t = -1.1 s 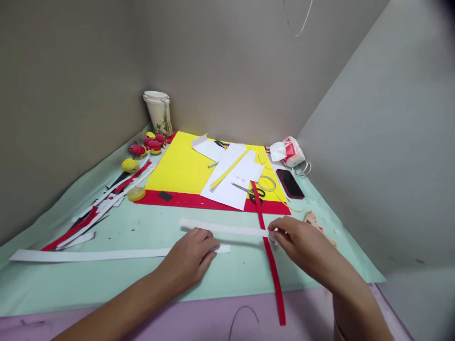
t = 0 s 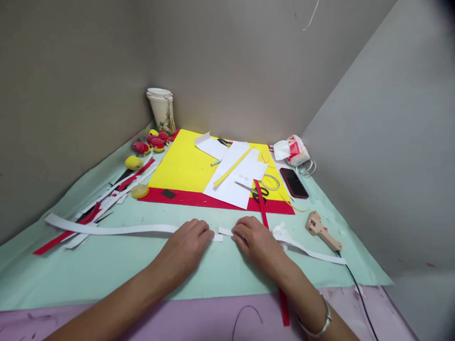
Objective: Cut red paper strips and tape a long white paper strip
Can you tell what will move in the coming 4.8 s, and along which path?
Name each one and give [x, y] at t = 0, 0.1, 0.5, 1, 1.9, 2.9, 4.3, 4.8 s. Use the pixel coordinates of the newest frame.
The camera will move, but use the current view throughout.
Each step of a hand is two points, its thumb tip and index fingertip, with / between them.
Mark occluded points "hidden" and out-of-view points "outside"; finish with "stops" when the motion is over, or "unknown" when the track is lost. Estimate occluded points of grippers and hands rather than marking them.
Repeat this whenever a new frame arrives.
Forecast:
long white paper strip: [132, 229] [131, 227] [132, 227] [132, 231] [137, 224] [150, 171] [157, 199] [157, 197]
white paper strip with red underside: [284, 240] [286, 240] [286, 244] [285, 245] [286, 250] [285, 255] stops
left hand: [205, 238]/[212, 241] [204, 238]/[212, 240] [205, 238]/[213, 240] [206, 238]/[209, 241] [173, 222]/[185, 226] [148, 186]/[152, 175] [215, 254]/[216, 234] [213, 252]/[213, 231]
right hand: [236, 235]/[233, 238] [239, 236]/[235, 239] [233, 242]/[224, 233] [229, 240]/[225, 242] [230, 240]/[223, 244] [227, 240]/[219, 243] [226, 237]/[221, 236] [226, 236]/[223, 235]

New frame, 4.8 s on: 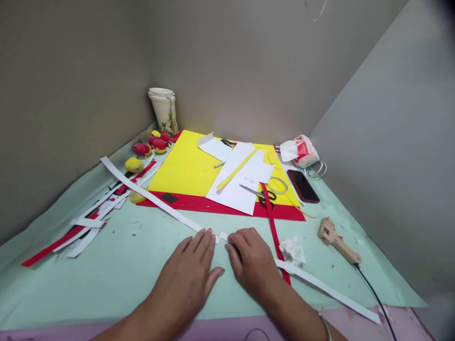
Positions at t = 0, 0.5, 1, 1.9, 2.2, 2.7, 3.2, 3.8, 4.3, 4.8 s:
long white paper strip: [156, 202] [156, 203] [150, 203] stops

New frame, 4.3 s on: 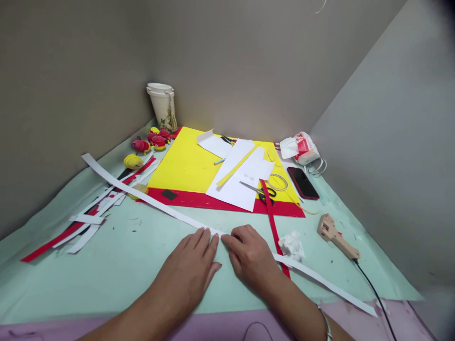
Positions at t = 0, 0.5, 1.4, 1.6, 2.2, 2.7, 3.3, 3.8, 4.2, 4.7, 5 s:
right hand: [233, 244]/[221, 240] [238, 240]/[231, 237] [297, 243]/[286, 244] [289, 236]/[282, 237] [232, 246]/[221, 239] [233, 247]/[222, 239] [232, 249]/[221, 237] [231, 247]/[219, 237] [260, 213]/[254, 210] [276, 189]/[276, 191] [270, 190]/[272, 184]

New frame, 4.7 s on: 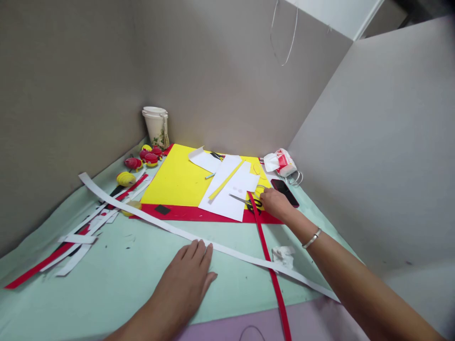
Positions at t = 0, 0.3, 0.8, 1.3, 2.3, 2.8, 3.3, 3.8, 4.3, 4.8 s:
thin white tape roll: [259, 191] [260, 191] [274, 171] [241, 267] [228, 275] [223, 264] [224, 254] [226, 253] [233, 249] [232, 252]
left hand: [209, 270]/[212, 248] [209, 270]/[212, 248] [210, 270]/[213, 247] [211, 271]/[213, 248] [212, 250]/[213, 261] [205, 241]/[207, 252] [205, 238]/[208, 248] [211, 244]/[210, 249] [215, 251]/[211, 240] [222, 263]/[217, 268]
right hand: [263, 200]/[263, 202] [258, 201]/[259, 195] [281, 168]/[279, 171] [249, 236]/[246, 248] [239, 246]/[239, 260] [238, 252]/[230, 262] [231, 264]/[224, 266] [225, 271]/[221, 270] [241, 246]/[235, 254] [237, 250]/[231, 259]

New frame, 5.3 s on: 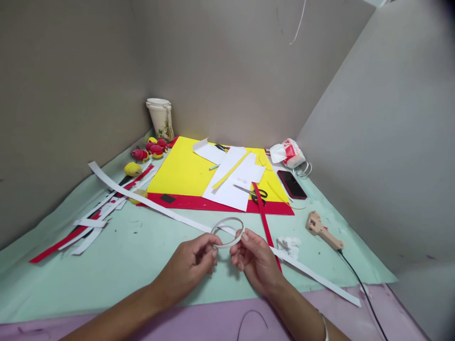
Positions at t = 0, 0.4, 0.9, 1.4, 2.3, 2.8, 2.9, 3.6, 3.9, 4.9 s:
thin white tape roll: [227, 232] [228, 232] [217, 251] [217, 253] [219, 257] [214, 263] [215, 265] [234, 243] [233, 245] [234, 248]
left hand: [220, 250]/[223, 251] [215, 249]/[222, 248] [214, 245]/[219, 246] [206, 241]/[217, 239] [203, 244]/[218, 247] [204, 248]/[220, 254] [206, 245]/[220, 253] [206, 246]/[211, 241] [213, 251]/[218, 249] [217, 251]/[219, 252]
right hand: [242, 233]/[236, 239] [241, 239]/[236, 245] [218, 284]/[210, 282] [227, 271]/[220, 276] [230, 259]/[226, 271] [227, 269]/[219, 279] [231, 261]/[223, 268] [227, 269]/[227, 274] [223, 269]/[221, 271] [222, 272]/[221, 278]

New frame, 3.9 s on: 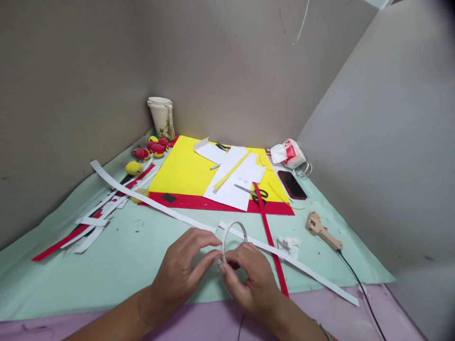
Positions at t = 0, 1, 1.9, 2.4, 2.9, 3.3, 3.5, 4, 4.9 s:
thin white tape roll: [235, 244] [236, 248] [236, 246] [235, 249] [235, 245] [238, 257] [243, 261] [242, 253] [239, 252]
left hand: [216, 251]/[221, 248] [219, 250]/[222, 252] [218, 252]/[220, 251] [219, 253]/[221, 255] [216, 249]/[213, 254] [213, 230]/[204, 239] [215, 220]/[206, 230] [208, 218]/[202, 226] [204, 221]/[198, 229]
right hand: [225, 268]/[223, 270] [224, 271]/[223, 277] [226, 272]/[221, 272] [226, 274]/[219, 273] [228, 268]/[224, 269] [233, 252]/[230, 244] [234, 234]/[234, 250] [227, 230]/[231, 239] [224, 230]/[232, 238]

